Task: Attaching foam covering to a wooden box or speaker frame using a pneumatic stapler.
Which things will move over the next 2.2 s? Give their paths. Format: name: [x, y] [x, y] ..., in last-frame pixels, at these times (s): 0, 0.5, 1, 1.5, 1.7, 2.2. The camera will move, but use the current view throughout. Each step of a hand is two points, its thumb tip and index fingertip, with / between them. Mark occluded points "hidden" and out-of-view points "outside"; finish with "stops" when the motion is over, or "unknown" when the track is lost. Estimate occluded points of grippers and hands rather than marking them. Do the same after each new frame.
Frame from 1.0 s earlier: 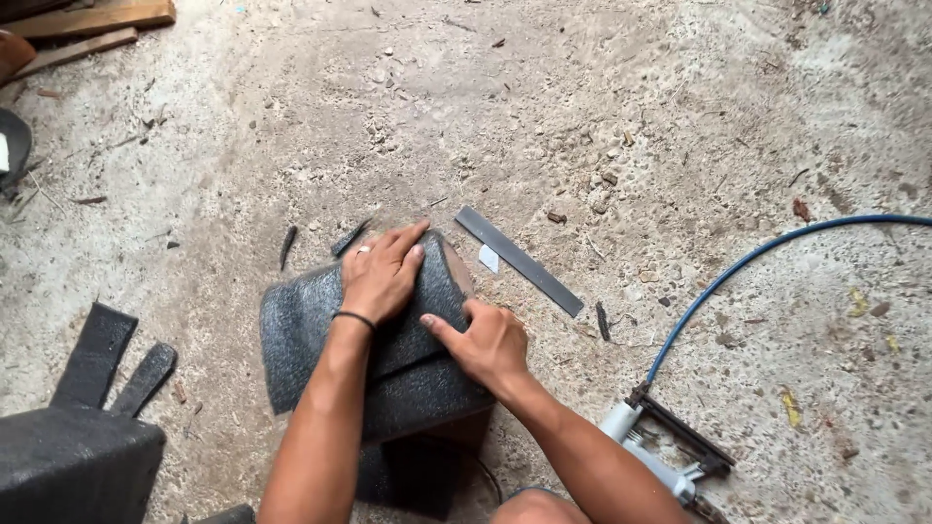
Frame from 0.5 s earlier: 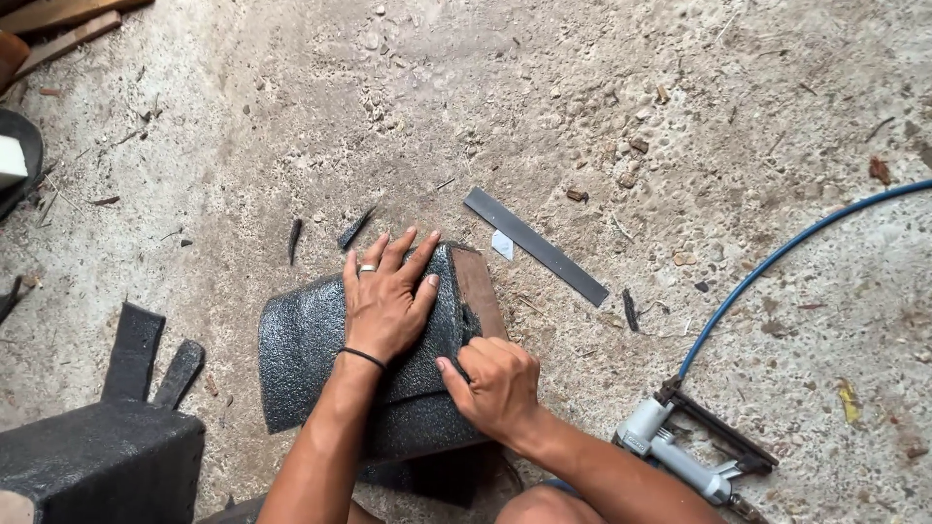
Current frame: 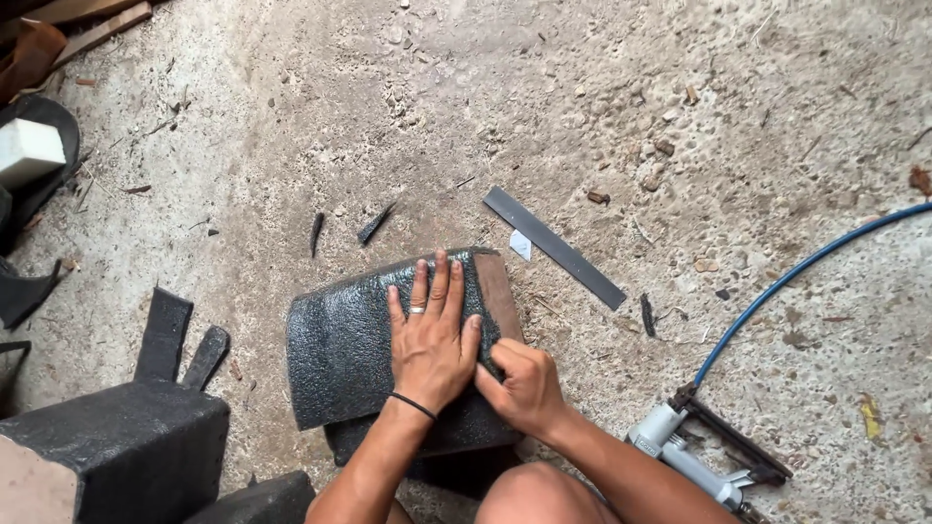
wooden box wrapped in black foam: [405, 354] [372, 361] [355, 363] [353, 360] [356, 358] [375, 358]
gray pneumatic stapler with blue hose: [702, 454] [683, 426] [612, 281] [489, 220] [489, 214] [500, 210]
left hand: [475, 314]/[455, 259] [458, 316]/[448, 282] [443, 317]/[437, 296] [434, 310]/[429, 292] [436, 310]/[432, 293] [365, 305]/[323, 285]
right hand: [479, 366]/[504, 373] [665, 454]/[682, 428] [624, 310]/[620, 285] [509, 241]/[534, 223] [518, 227]/[540, 211] [541, 219]/[537, 188]

